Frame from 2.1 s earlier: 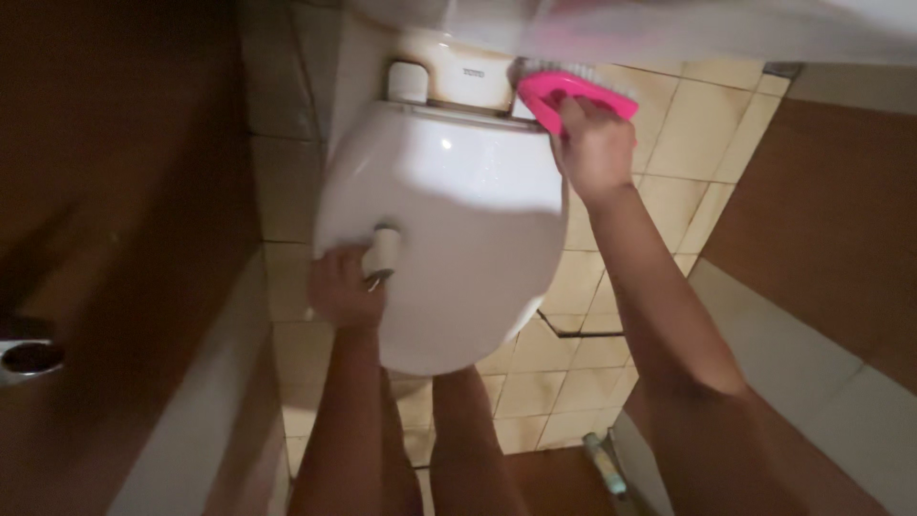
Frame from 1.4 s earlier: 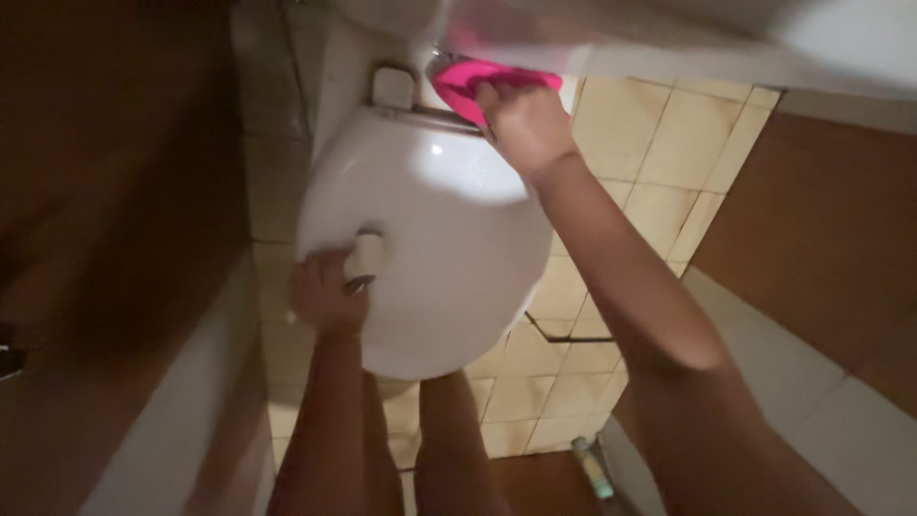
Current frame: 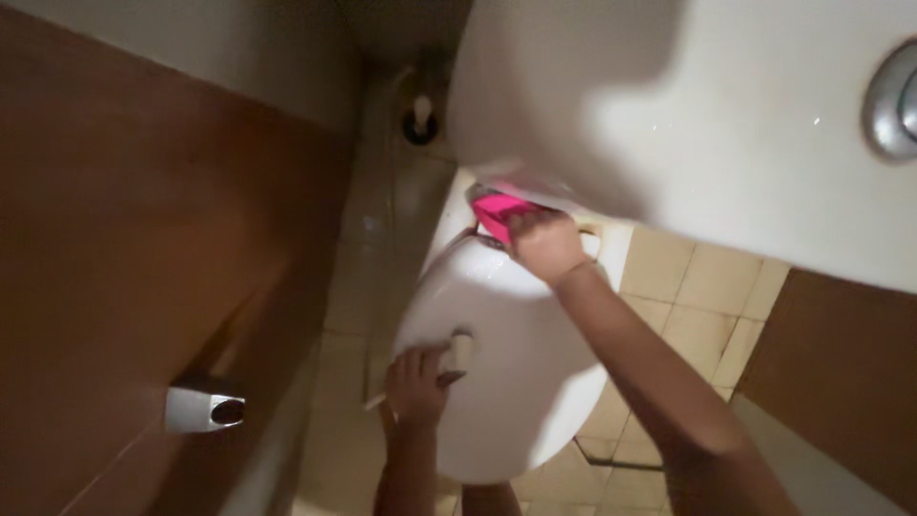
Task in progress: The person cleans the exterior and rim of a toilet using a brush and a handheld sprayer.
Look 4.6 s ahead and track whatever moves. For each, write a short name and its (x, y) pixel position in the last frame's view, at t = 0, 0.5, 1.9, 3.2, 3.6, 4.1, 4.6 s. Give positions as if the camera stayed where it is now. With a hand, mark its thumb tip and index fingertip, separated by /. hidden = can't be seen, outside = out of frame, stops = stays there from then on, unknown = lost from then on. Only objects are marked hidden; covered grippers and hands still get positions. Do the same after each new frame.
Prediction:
pink scrub brush: (504, 214) (458, 188) (401, 202) (410, 173) (422, 171) (469, 183) (423, 173)
white handheld bidet sprayer: (457, 355) (448, 344) (419, 338) (408, 326) (413, 320) (422, 319) (417, 330)
left hand: (467, 372)/(442, 347) (458, 364)/(433, 340) (416, 327)/(398, 308) (405, 339)/(381, 315) (408, 341)/(384, 314) (410, 330)/(389, 317) (416, 344)/(395, 322)
right hand: (521, 234)/(527, 231) (460, 217)/(462, 204) (401, 224)/(432, 221) (393, 199)/(436, 201) (407, 196)/(450, 201) (453, 205)/(489, 205) (414, 194)/(446, 195)

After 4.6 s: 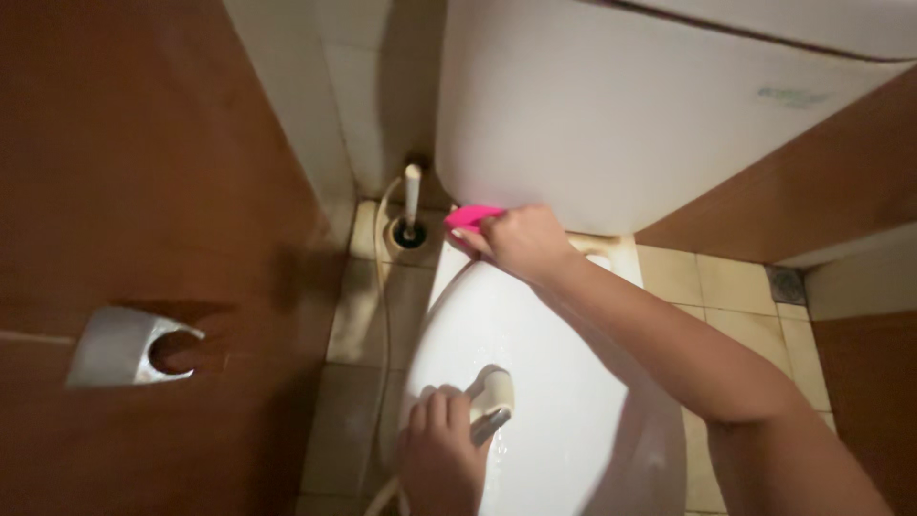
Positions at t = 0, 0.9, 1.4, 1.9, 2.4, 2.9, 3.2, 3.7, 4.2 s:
pink scrub brush: (479, 219) (490, 222) (540, 226) (548, 252) (585, 259) (601, 256) (577, 251) (599, 247) (648, 256)
white handheld bidet sprayer: (491, 403) (495, 400) (479, 393) (498, 321) (499, 321) (504, 320) (501, 318) (496, 314) (489, 320)
left hand: (491, 424)/(464, 394) (486, 417)/(464, 385) (481, 404)/(451, 387) (512, 334)/(481, 326) (510, 335)/(482, 328) (512, 330)/(485, 325) (507, 325)/(483, 322) (502, 328)/(478, 319) (496, 329)/(469, 326)
right hand: (473, 239)/(502, 244) (485, 233)/(521, 238) (533, 237)/(560, 245) (543, 260)/(566, 261) (580, 267)/(593, 267) (596, 262)/(609, 262) (584, 257)/(602, 264) (604, 249)/(609, 251) (654, 253)/(652, 261)

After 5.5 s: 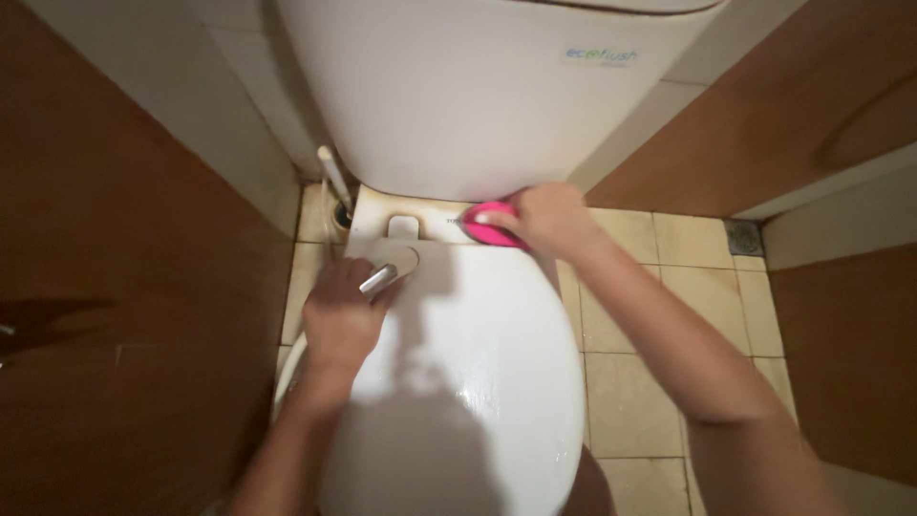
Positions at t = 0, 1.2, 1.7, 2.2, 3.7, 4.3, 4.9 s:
pink scrub brush: (494, 222) (397, 213) (388, 217) (506, 227) (514, 368) (459, 352) (482, 349)
white handheld bidet sprayer: (388, 271) (399, 295) (396, 297) (392, 296) (375, 249) (435, 252) (528, 268)
left hand: (403, 279)/(376, 276) (414, 310)/(375, 292) (408, 311)/(372, 297) (407, 313)/(369, 292) (364, 224)/(356, 261) (425, 226)/(407, 259) (531, 240)/(495, 276)
right hand: (489, 223)/(525, 223) (387, 222)/(415, 196) (376, 224)/(405, 200) (496, 235)/(529, 229) (502, 386)/(521, 398) (452, 392)/(461, 384) (449, 392)/(456, 376)

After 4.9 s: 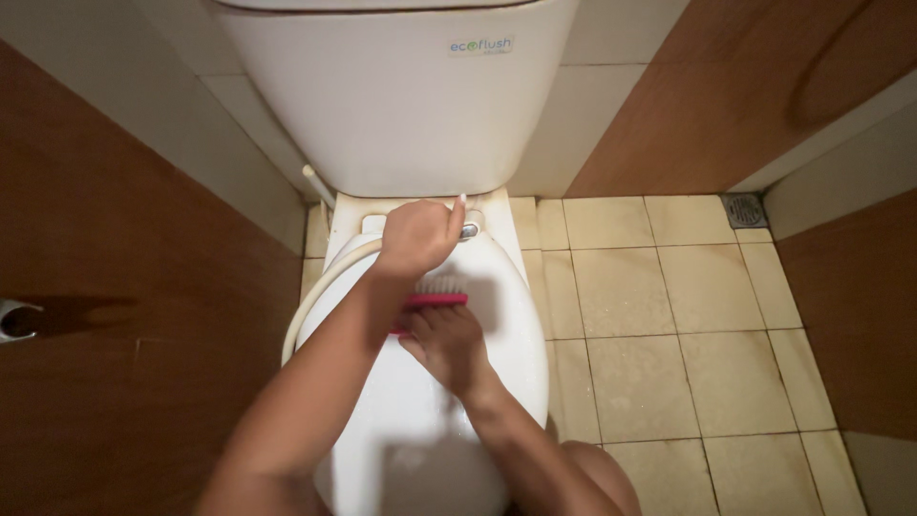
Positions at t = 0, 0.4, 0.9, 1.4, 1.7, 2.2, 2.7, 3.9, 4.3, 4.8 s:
pink scrub brush: (427, 300) (422, 301) (431, 296) (421, 301) (422, 298) (419, 301) (421, 296) (427, 225) (365, 209) (357, 198)
white handheld bidet sprayer: (467, 229) (415, 203) (474, 221) (360, 214) (312, 221) (333, 220) (367, 225) (365, 249) (354, 251) (344, 240)
left hand: (462, 202)/(442, 241) (406, 200)/(403, 205) (460, 200)/(449, 229) (346, 195)/(355, 227) (291, 204)/(298, 245) (309, 204)/(317, 227) (344, 210)/(338, 233) (380, 257)/(352, 253) (367, 259)/(333, 256) (361, 255)/(320, 254)
right hand: (401, 339)/(403, 323) (413, 339)/(425, 327) (412, 334)/(417, 316) (412, 335)/(415, 321) (414, 329)/(412, 317) (414, 336)/(415, 320) (414, 330)/(427, 326) (432, 237)/(445, 216) (381, 225)/(389, 219) (365, 209)/(381, 206)

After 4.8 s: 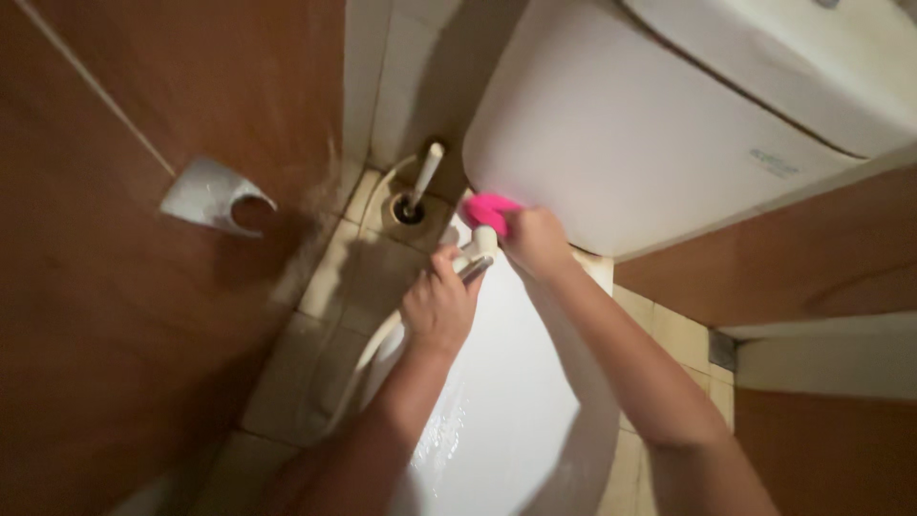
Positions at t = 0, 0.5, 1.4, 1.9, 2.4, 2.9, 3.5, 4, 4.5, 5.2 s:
pink scrub brush: (491, 212) (492, 217) (575, 262) (654, 316) (638, 366) (644, 336) (523, 351) (423, 393) (403, 352) (395, 328)
white handheld bidet sprayer: (477, 252) (479, 256) (478, 264) (478, 268) (480, 273) (484, 279) (376, 328) (354, 322) (348, 331) (326, 329)
left hand: (483, 273)/(450, 254) (484, 275)/(454, 253) (484, 280)/(455, 261) (485, 286)/(460, 260) (486, 281)/(464, 264) (493, 293)/(465, 271) (386, 341)/(356, 322) (369, 338)/(335, 318) (364, 343)/(331, 322) (344, 343)/(318, 322)
right hand: (495, 227)/(507, 230) (499, 243)/(517, 238) (585, 285)/(596, 281) (643, 319)/(663, 329) (629, 355)/(646, 390) (634, 340)/(658, 340) (514, 391)/(537, 360) (445, 392)/(442, 330) (419, 350)/(402, 316) (413, 326)/(387, 300)

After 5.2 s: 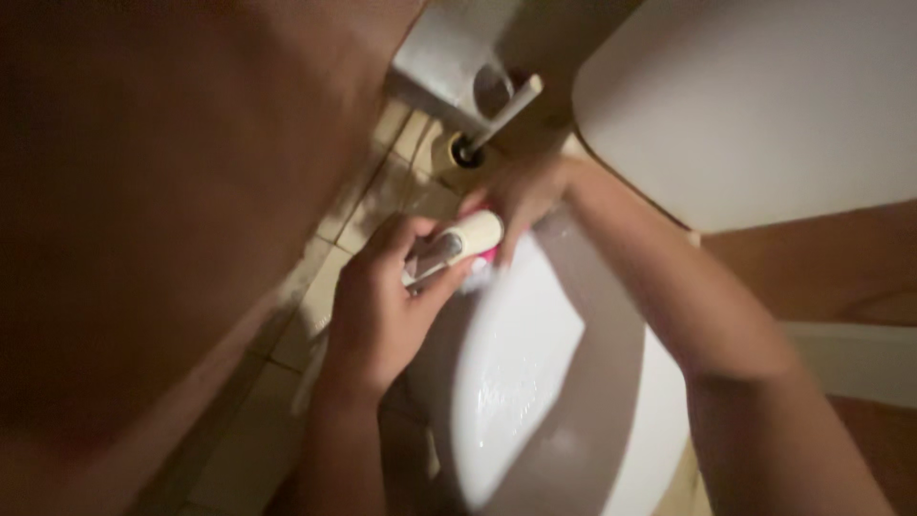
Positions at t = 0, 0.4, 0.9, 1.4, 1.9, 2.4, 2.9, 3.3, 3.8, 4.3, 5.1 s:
pink scrub brush: (486, 255) (467, 287) (615, 203) (730, 360) (723, 405) (733, 416) (703, 346) (675, 362) (704, 351) outside (723, 497)
white handheld bidet sprayer: (454, 245) (457, 244) (485, 248) (537, 292) (461, 275) (466, 320) (449, 365) (500, 385) (466, 389) (488, 384) (478, 358)
left hand: (476, 266)/(444, 235) (470, 262)/(444, 227) (498, 264)/(475, 230) (541, 312)/(533, 275) (476, 287)/(469, 255) (484, 316)/(473, 288) (476, 346)/(463, 318) (521, 362)/(509, 332) (497, 364)/(480, 335) (499, 404)/(474, 376) (497, 371)/(464, 341)
right hand: (514, 258)/(476, 222) (507, 258)/(470, 220) (611, 244)/(624, 201) (722, 367)/(724, 344) (712, 422)/(730, 398) (728, 436)/(734, 399) (714, 357)/(693, 342) (695, 364)/(666, 355) (729, 351)/(701, 329) outside/(770, 493) outside/(719, 510)

